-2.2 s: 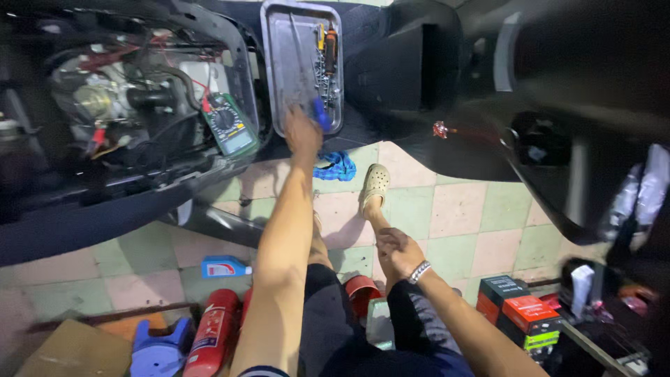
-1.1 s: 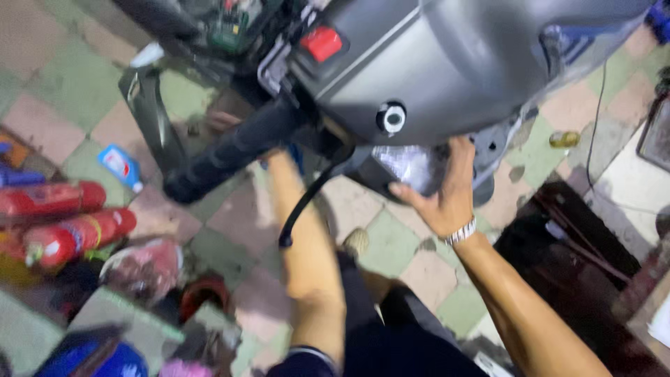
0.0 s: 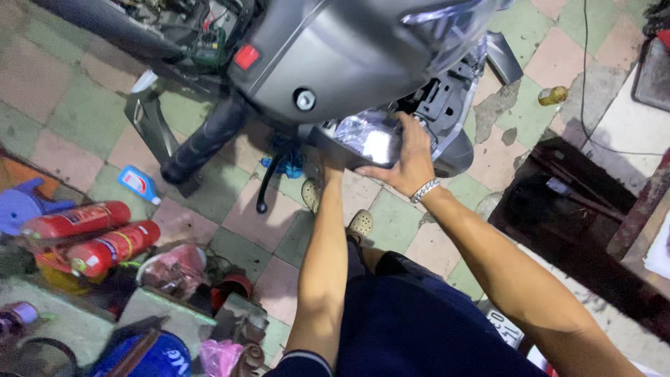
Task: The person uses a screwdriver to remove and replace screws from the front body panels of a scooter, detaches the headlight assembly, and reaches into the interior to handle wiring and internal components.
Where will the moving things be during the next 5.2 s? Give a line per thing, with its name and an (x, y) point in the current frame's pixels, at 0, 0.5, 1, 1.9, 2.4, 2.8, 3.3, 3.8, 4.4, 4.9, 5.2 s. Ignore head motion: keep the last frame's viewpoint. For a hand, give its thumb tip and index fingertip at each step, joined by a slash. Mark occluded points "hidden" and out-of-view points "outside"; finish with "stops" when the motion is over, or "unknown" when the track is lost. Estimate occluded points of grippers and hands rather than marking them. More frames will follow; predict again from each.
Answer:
scooter front fairing with light assembly: (408, 131) (426, 113) (461, 80) (405, 109) (419, 97) (425, 85) (428, 88) (404, 125) (420, 113) (433, 86) (438, 97)
left hand: (333, 137)/(324, 135) (401, 201)/(394, 193) (534, 121)/(518, 119) (484, 15)/(438, 39) (480, 31)/(430, 67) (480, 31)/(432, 64) (486, 33)/(432, 72) (482, 42)/(431, 72) (486, 29)/(437, 62) (483, 71)/(460, 51) (490, 70)/(450, 83)
right hand: (362, 175)/(402, 113) (391, 161)/(412, 112) outside (365, 10)/outside outside outside outside (368, 52)/(364, 50) (377, 37)/(378, 49) (352, 18)/(342, 9) outside

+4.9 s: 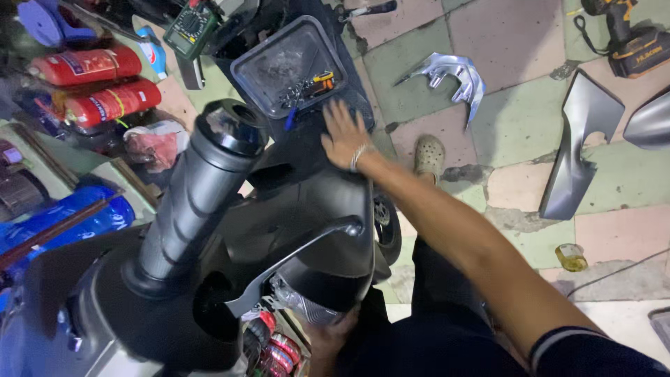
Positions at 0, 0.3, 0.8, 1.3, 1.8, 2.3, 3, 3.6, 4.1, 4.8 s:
scooter front fairing with light assembly: (319, 278) (321, 284) (328, 277) (338, 273) (332, 258) (346, 248) (303, 262) (305, 252) (311, 236) (310, 227)
left hand: (355, 312)/(331, 299) (359, 318)/(322, 297) (363, 319)/(328, 292) (375, 323)/(320, 294) (362, 318)/(312, 288) (364, 316)/(308, 294) (298, 337)/(280, 317) (319, 292)/(309, 273) (315, 298)/(307, 279) (310, 302)/(300, 284)
right hand: (329, 137)/(337, 108) (296, 110)/(305, 76) (325, 179)/(321, 167) (322, 190)/(322, 181) (360, 158)/(351, 165) (371, 165)/(365, 170) (347, 319)/(383, 284) (313, 336)/(359, 315) (371, 290)/(345, 269) (381, 265)/(361, 251)

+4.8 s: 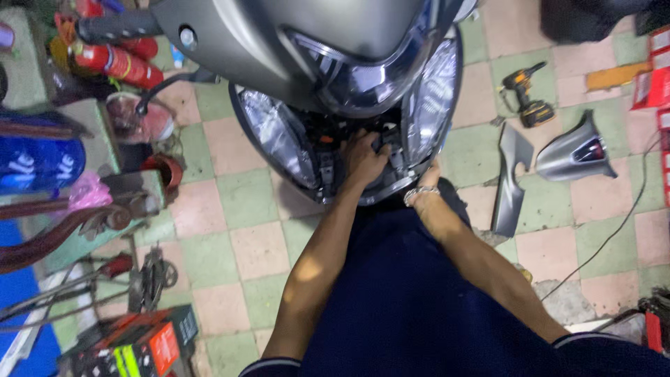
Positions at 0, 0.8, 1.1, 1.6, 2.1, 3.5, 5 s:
scooter front fairing with light assembly: (351, 147) (364, 160) (364, 166) (354, 161) (356, 153) (352, 158) (256, 105)
left hand: (389, 150)/(377, 139) (389, 148)/(380, 145) (390, 144)/(380, 141) (388, 149)/(372, 142) (354, 179)/(345, 150) (256, 102)/(250, 90) (252, 65)/(256, 69)
right hand: (430, 157)/(410, 149) (426, 161)/(410, 156) (428, 161)/(408, 155) (429, 159)/(400, 162) (358, 186)/(360, 146) (297, 139)/(310, 143) (243, 117)/(280, 86)

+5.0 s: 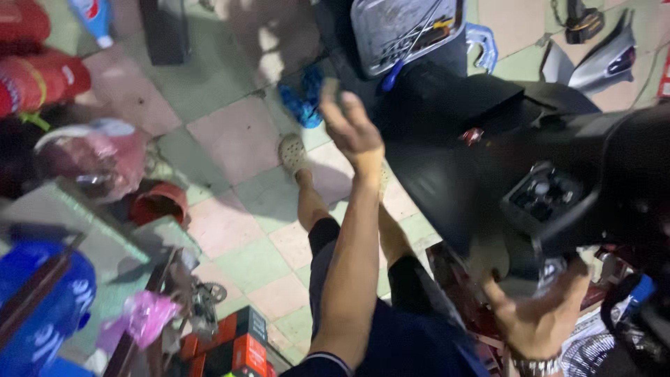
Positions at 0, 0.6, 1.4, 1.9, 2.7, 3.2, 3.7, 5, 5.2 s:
scooter front fairing with light assembly: (502, 257) (500, 271) (499, 263) (507, 269) (500, 267) (494, 263) (494, 261) (504, 190) (504, 190)
left hand: (365, 111)/(358, 105) (377, 145)/(382, 146) (380, 137)/(389, 141) (379, 137)/(388, 139) (392, 85)/(363, 77) (394, 95)/(364, 84) (403, 88)/(371, 78) (466, 263)/(453, 250) (522, 272)/(507, 258)
right hand: (479, 272)/(572, 249) (533, 252)/(558, 238) unknown

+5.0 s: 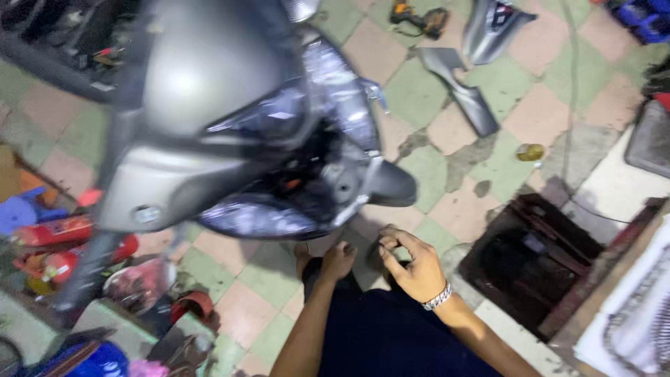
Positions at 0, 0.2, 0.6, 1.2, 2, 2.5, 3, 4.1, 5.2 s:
scooter front fairing with light assembly: (309, 183) (309, 183) (309, 183) (309, 183) (309, 183) (309, 183) (309, 183) (386, 85) (407, 149)
scooter handlebar with grey cowl: (209, 105) (209, 105) (209, 105) (209, 105) (209, 105) (210, 137) (223, 96) hidden hidden
left hand: (358, 248)/(350, 242) (402, 233)/(395, 228) (442, 185)/(431, 182) (447, 52)/(433, 62) outside outside outside/(361, 1) (336, 38)/(335, 50) (355, 114)/(353, 121)
right hand: (383, 249)/(385, 228) (462, 226)/(463, 209) (503, 149)/(502, 139) outside outside outside outside (312, 86)/(291, 99) (341, 95)/(326, 106)

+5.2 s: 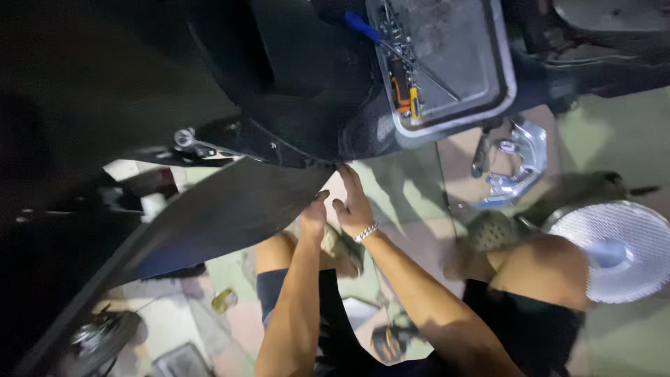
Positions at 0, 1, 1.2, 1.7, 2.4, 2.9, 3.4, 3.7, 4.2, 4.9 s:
scooter front fairing with light assembly: (215, 220) (258, 149) (270, 147) (305, 156) (239, 202) (254, 221) (247, 233) (243, 234) (233, 186) (382, 126)
left hand: (325, 193)/(320, 183) (343, 174)/(308, 161) (342, 176)/(317, 157) (342, 175)/(318, 148) (353, 160)/(346, 152) (358, 160)/(341, 146) (357, 160)/(335, 149) (355, 163)/(343, 153) (353, 167)/(345, 159) (336, 147)/(341, 137)
right hand: (336, 199)/(340, 167) (357, 156)/(357, 147) (362, 150)/(354, 147) (374, 149)/(365, 150) (360, 134)/(348, 133) (352, 133)/(338, 131) (350, 137)/(338, 136) (352, 136)/(340, 135) (362, 132)/(351, 126) (386, 105)/(375, 101)

